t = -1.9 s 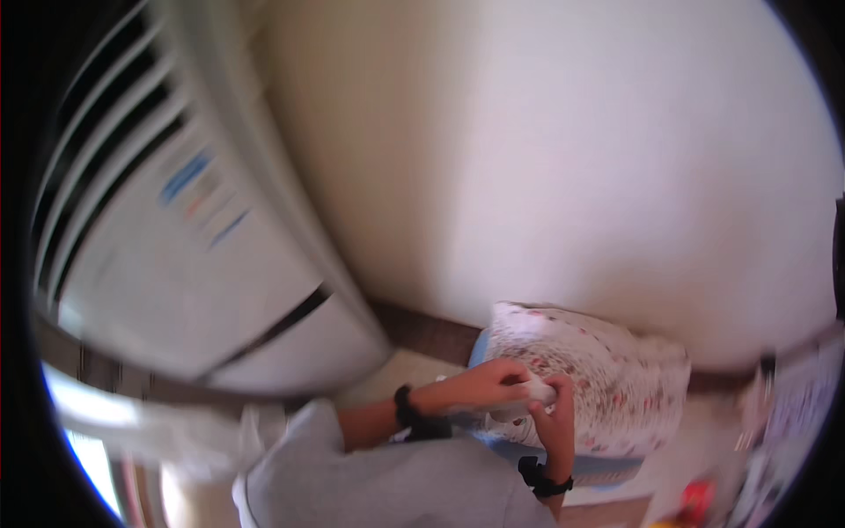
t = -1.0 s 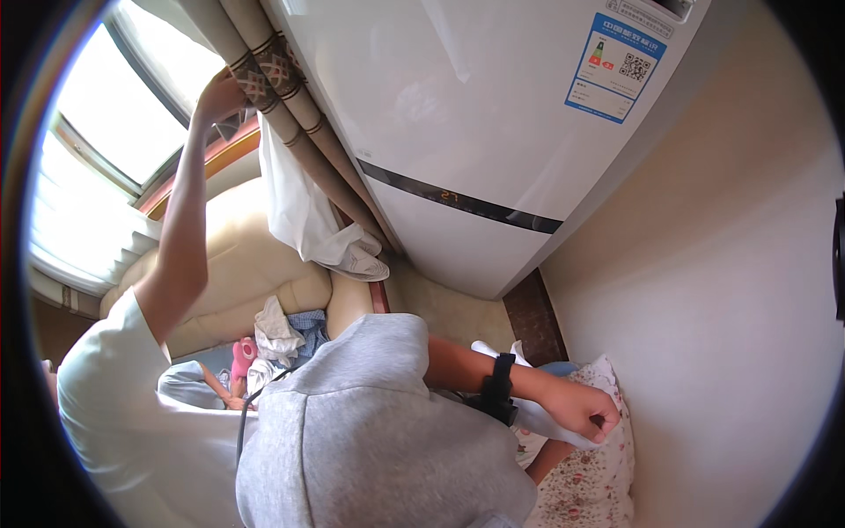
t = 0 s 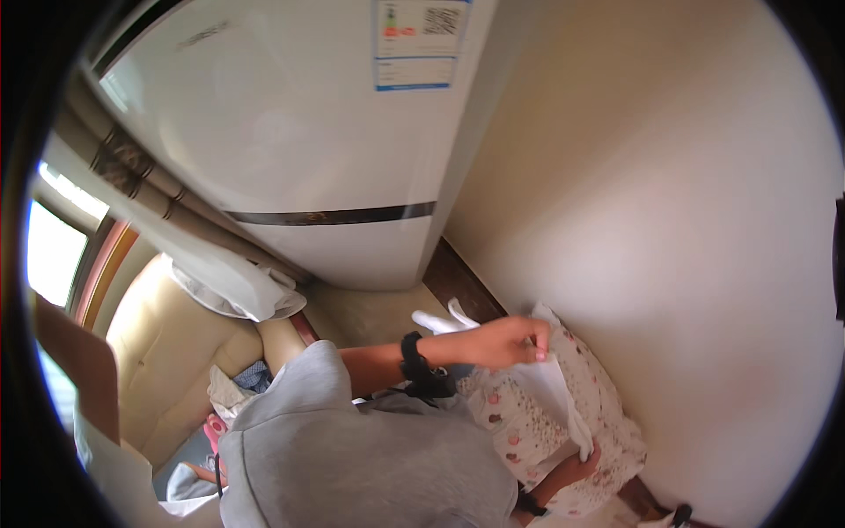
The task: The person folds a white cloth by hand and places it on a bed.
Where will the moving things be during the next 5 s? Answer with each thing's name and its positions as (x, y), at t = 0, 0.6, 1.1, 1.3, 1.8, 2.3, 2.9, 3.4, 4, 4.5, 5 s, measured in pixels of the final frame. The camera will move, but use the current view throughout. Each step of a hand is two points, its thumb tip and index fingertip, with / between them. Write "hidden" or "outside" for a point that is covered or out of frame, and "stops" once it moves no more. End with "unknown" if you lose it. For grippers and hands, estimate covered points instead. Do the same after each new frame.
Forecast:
white cloth: (548, 389) (556, 384) (574, 397) (567, 392) (566, 379) (612, 404) (678, 489) (564, 439) (562, 438) (558, 398) (550, 402)
left hand: (540, 354)/(537, 351) (540, 301)/(535, 302) (583, 304)/(578, 307) (594, 326)/(585, 325) (602, 259)/(595, 259) (664, 283)/(661, 286) (706, 327)/(698, 324) (517, 359)/(514, 359) (507, 378)/(501, 375) (558, 339)/(556, 336) (554, 356)/(561, 349)
right hand: (587, 444)/(593, 438) (610, 479)/(611, 478) (601, 496)/(606, 485) (579, 477)/(582, 469) (554, 475)/(556, 472) (619, 503)/(623, 498) outside outside outside (601, 437)/(590, 439) (584, 431)/(584, 432)

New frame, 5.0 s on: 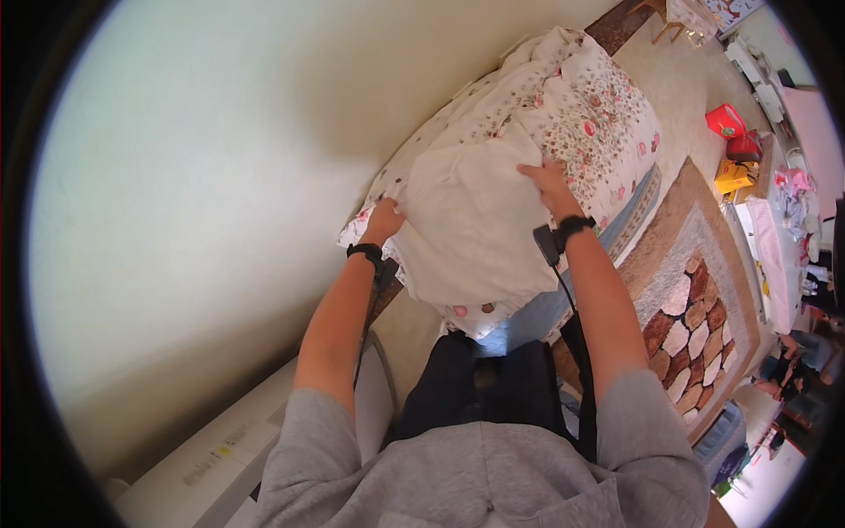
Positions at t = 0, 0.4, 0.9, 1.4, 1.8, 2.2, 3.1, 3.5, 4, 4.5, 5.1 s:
white cloth: (473, 222) (486, 254) (511, 272) (520, 278) (524, 285) (524, 293) (514, 253) (493, 280) (514, 402) (467, 453) (383, 463)
left hand: (407, 216)/(399, 202) (429, 225)/(430, 214) (470, 221)/(477, 213) (464, 246)/(472, 235) (493, 226)/(506, 229) (500, 246)/(511, 248) (392, 266)/(409, 254) (393, 295)/(400, 283) (463, 398)/(438, 313) (453, 470)/(457, 454) (360, 509)/(344, 507)
right hand: (522, 167)/(528, 158) (564, 281)/(573, 279) (578, 303)/(579, 297) (587, 312)/(588, 288) (585, 322)/(584, 305) (579, 326)/(580, 311) (587, 308)/(594, 292) (550, 336)/(553, 320) (529, 419)/(535, 380) (491, 459)/(473, 446) (439, 423)/(425, 410)

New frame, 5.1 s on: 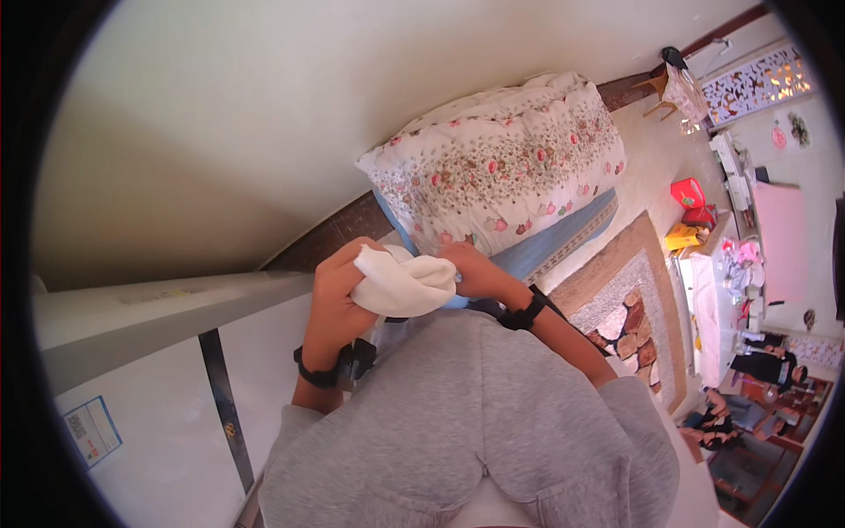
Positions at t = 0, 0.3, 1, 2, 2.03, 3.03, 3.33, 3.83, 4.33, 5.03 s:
white cloth: (403, 281) (395, 267) (482, 165) (484, 215) (487, 216) (478, 204) (485, 202) (457, 193) (449, 207) (452, 207)
left hand: (397, 287)/(394, 266) (369, 268)/(370, 254) (401, 102)/(402, 87) (426, 245)/(427, 237) (428, 244)/(429, 236) (439, 229)/(428, 240) (461, 224)/(453, 221) (441, 195)/(452, 196) (431, 211)/(425, 211) (433, 203)/(431, 203)
right hand: (441, 281)/(433, 264) (467, 278)/(461, 270) (600, 142)/(597, 126) (541, 278)/(535, 271) (544, 277)/(539, 271) (532, 220)/(540, 225) (534, 222)/(536, 226) (456, 225)/(455, 212) (471, 221)/(489, 206) (466, 203)/(472, 193)

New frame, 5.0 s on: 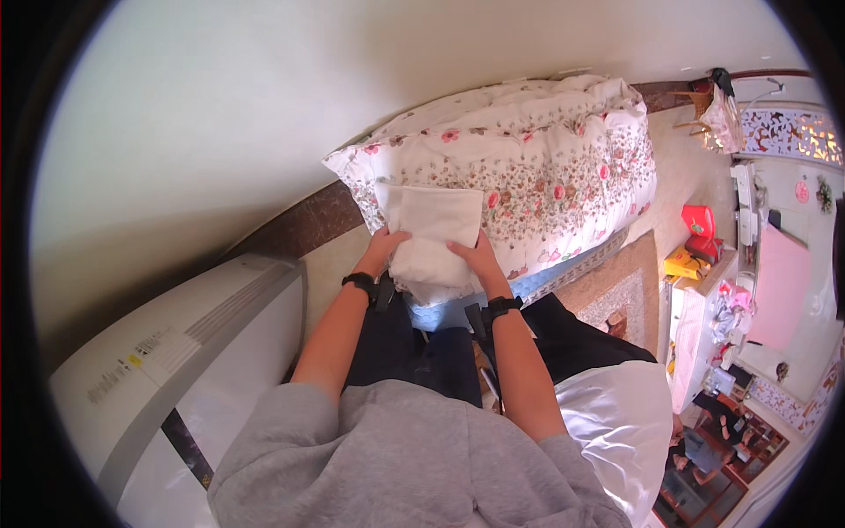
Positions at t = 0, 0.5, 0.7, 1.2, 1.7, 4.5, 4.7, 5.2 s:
white cloth: (433, 235) (416, 187) (419, 134) (442, 133) stops
white garment: hidden hidden hidden hidden hidden (458, 509) (476, 515) (532, 448)
left hand: (410, 232)/(409, 225) (390, 211)/(413, 210) (391, 167)/(414, 161) (383, 237)/(381, 228) (323, 305)/(329, 308) (438, 346)/(435, 343) (457, 406)/(465, 398) (492, 439)/(499, 431)
right hand: (449, 243)/(459, 223) (417, 189)/(419, 154) (450, 147)/(461, 86) (495, 287)/(500, 272) (501, 385)/(499, 388) outside outside (564, 489)/(565, 472)

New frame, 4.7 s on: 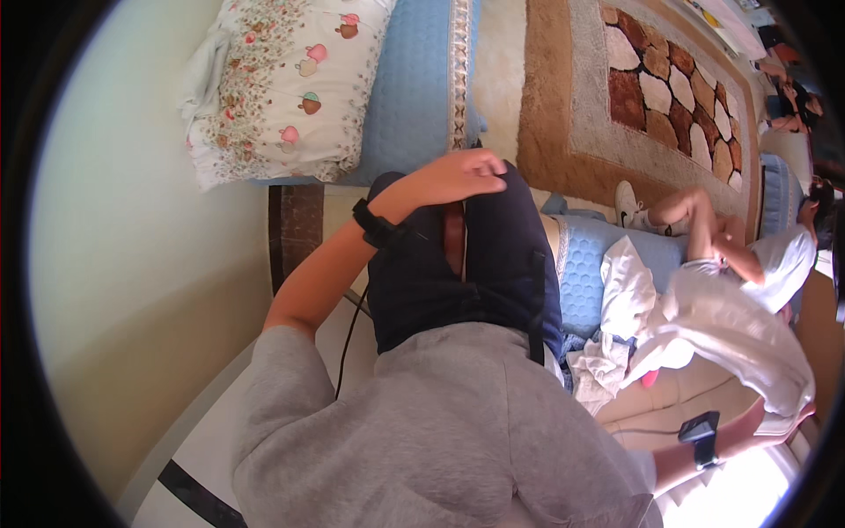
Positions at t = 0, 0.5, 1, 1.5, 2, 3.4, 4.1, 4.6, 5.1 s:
white garment: (726, 341) (652, 98) outside hidden hidden (56, 190) (161, 173) hidden hidden
left hand: (499, 192)/(505, 175) (593, 168)/(593, 153) (379, 78)/(373, 63) (122, 199)/(112, 180) (136, 424)/(124, 418) (208, 374)/(217, 378) (113, 313)/(135, 285) unknown
right hand: (801, 404)/(809, 373) (779, 90)/(737, 63) unknown

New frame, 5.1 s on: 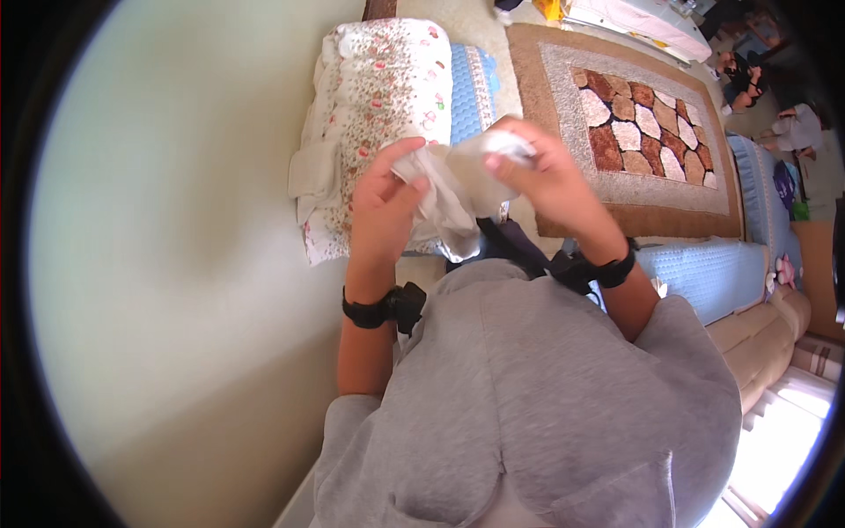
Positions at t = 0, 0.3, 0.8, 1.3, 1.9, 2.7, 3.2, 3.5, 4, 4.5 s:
white garment: (459, 185) (467, 201) (498, 180) (495, 155) (450, 194) (428, 210) (420, 223) (410, 223) (392, 208) (393, 170)
left hand: (423, 180)/(419, 143) (457, 212)/(434, 145) (483, 166)/(463, 124) (498, 189)/(484, 123) (443, 180)/(436, 169) (423, 182)/(416, 177) (410, 186)/(404, 181) (400, 188)/(390, 186) (375, 172)/(369, 181) (400, 211)/(393, 199)
right hand: (485, 155)/(482, 157) (469, 177)/(473, 170) (511, 159)/(504, 150) (510, 149)/(498, 129) (458, 177)/(443, 164) (437, 193)/(413, 166) (425, 194)/(401, 174) (411, 194)/(408, 187) (382, 188)/(380, 170) (393, 112)/(385, 119)

